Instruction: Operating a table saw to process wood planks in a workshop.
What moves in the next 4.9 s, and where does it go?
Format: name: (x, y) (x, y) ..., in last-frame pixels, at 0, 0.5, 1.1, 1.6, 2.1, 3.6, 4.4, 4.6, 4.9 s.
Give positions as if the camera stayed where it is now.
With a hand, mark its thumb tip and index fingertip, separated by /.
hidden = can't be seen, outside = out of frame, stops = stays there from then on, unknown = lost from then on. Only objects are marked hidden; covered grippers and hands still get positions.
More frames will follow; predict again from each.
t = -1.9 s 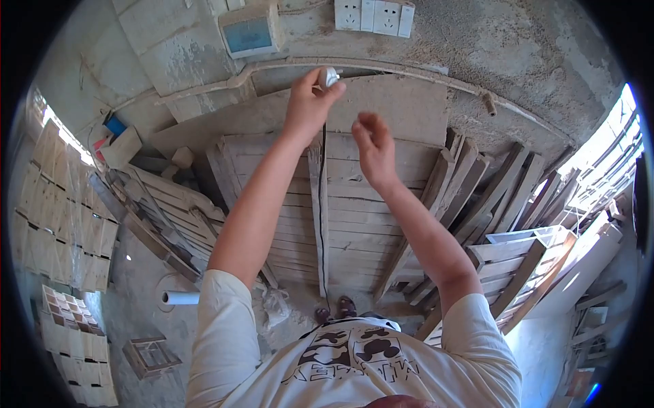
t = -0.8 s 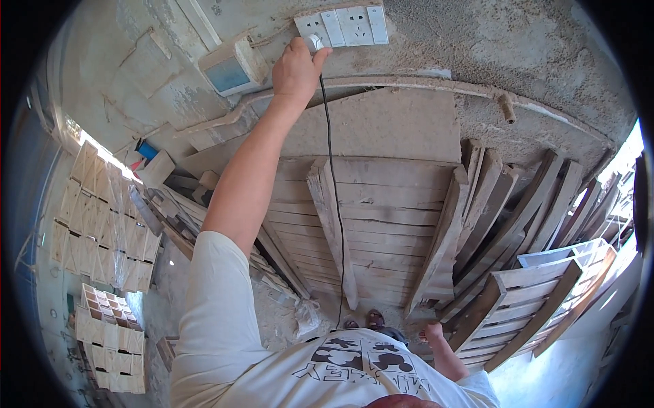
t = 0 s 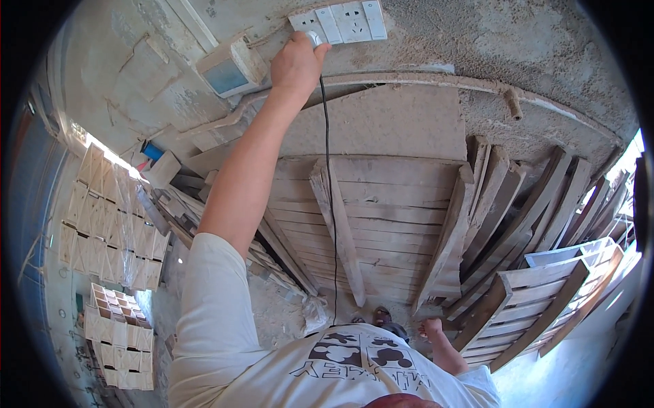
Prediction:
left hand: (328, 46)/(301, 44) (335, 39)/(310, 38) (323, 317)/(318, 305) unknown
right hand: (423, 322)/(421, 322) (423, 317)/(421, 317) (419, 304)/(421, 305) (343, 308)/(344, 308) (285, 391)/(285, 392) outside outside outside outside

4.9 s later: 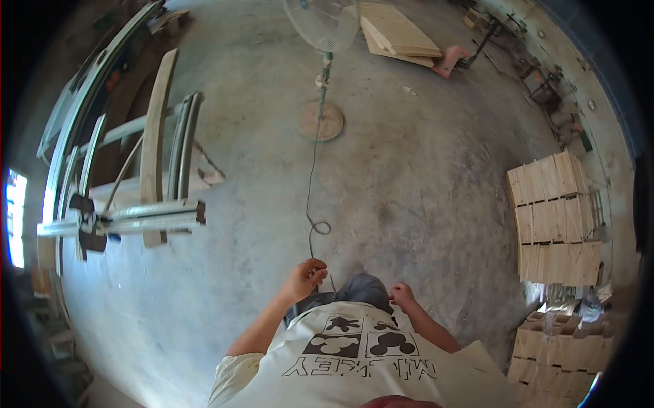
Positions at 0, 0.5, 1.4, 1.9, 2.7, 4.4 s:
left hand: (325, 272)/(325, 269) (355, 198)/(354, 199) (387, 67)/(385, 70) (363, 32)/(362, 35) (296, 3)/(294, 5) outside
right hand: (391, 289)/(390, 289) (396, 261)/(398, 263) (434, 153)/(435, 154) (401, 66)/(401, 67) (359, 34)/(359, 35) outside

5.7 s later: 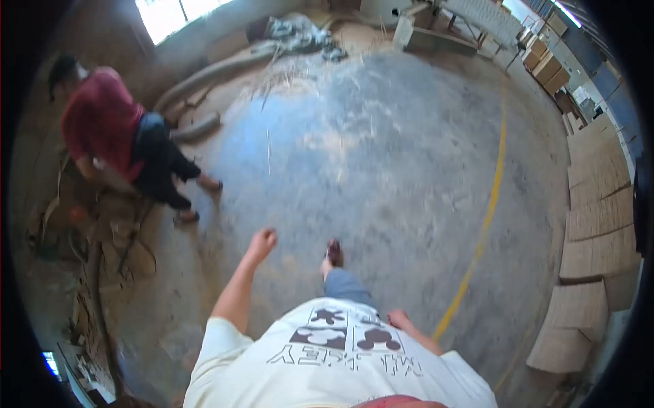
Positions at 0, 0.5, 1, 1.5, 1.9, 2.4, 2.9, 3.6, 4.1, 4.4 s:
left hand: (276, 240)/(276, 238) (274, 248)/(274, 250) (323, 79)/(321, 81) (321, 83)/(320, 88) (334, 39)/(332, 41) outside outside outside stops
right hand: (387, 315)/(385, 321) (391, 160)/(390, 163) (403, 138)/(403, 140) (394, 63)/(393, 65) (395, 58)/(394, 60) (388, 32)/(387, 34) (388, 31)/(389, 32) (378, 21)/(378, 22) (374, 16)/(374, 17) (371, 14)/(371, 16)

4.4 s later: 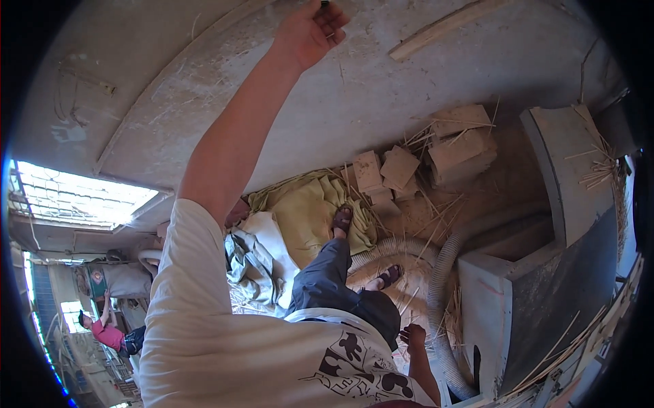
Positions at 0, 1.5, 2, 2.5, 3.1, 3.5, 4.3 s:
left hand: (313, 3)/(327, 8) outside/(344, 6) outside/(339, 7) (319, 2)/(335, 14) stops
right hand: (410, 325)/(408, 325) (336, 10)/(339, 9) stops

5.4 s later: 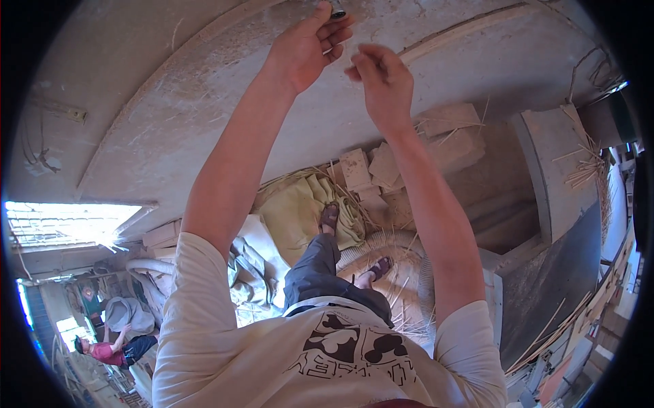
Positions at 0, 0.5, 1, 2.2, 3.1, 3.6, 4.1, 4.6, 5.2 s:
left hand: (327, 5)/(346, 17) (322, 9)/(346, 17) (309, 9)/(329, 10) outside/(314, 0) outside outside/(322, 9) (308, 14)/(318, 19) (388, 3)/(388, 10) outside
right hand: (363, 61)/(362, 55) (375, 228)/(375, 227) (378, 266)/(379, 264) (408, 294)/(408, 294) (412, 291)/(412, 288) (542, 227)/(569, 214) (579, 147)/(590, 125) (369, 214)/(359, 185) (408, 305)/(408, 302)

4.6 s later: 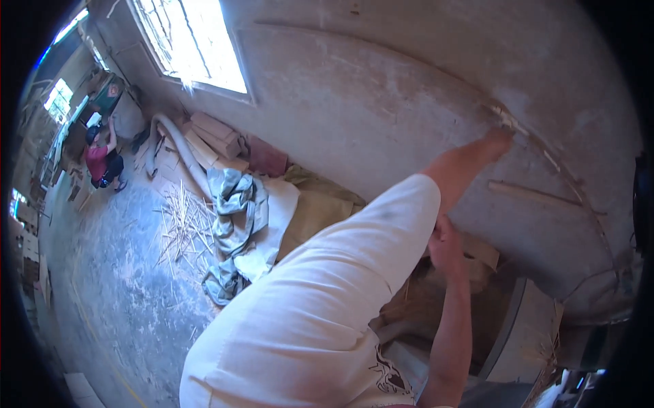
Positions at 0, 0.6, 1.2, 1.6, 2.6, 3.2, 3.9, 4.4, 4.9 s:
left hand: (516, 164)/(512, 168) (500, 126)/(495, 127) (489, 120)/(483, 122) (490, 116)/(488, 122) (490, 132)/(488, 141) (555, 253)/(559, 247) (595, 254)/(600, 254) (594, 251)/(598, 249) (593, 249)/(597, 247)
right hand: (435, 239)/(441, 222) (358, 342)/(357, 341) (387, 337)/(387, 336) (402, 335)/(405, 331) (525, 310)/(525, 309) (571, 323)/(568, 326) (600, 320)/(603, 323) (602, 312)/(602, 316) (603, 312)/(602, 316)

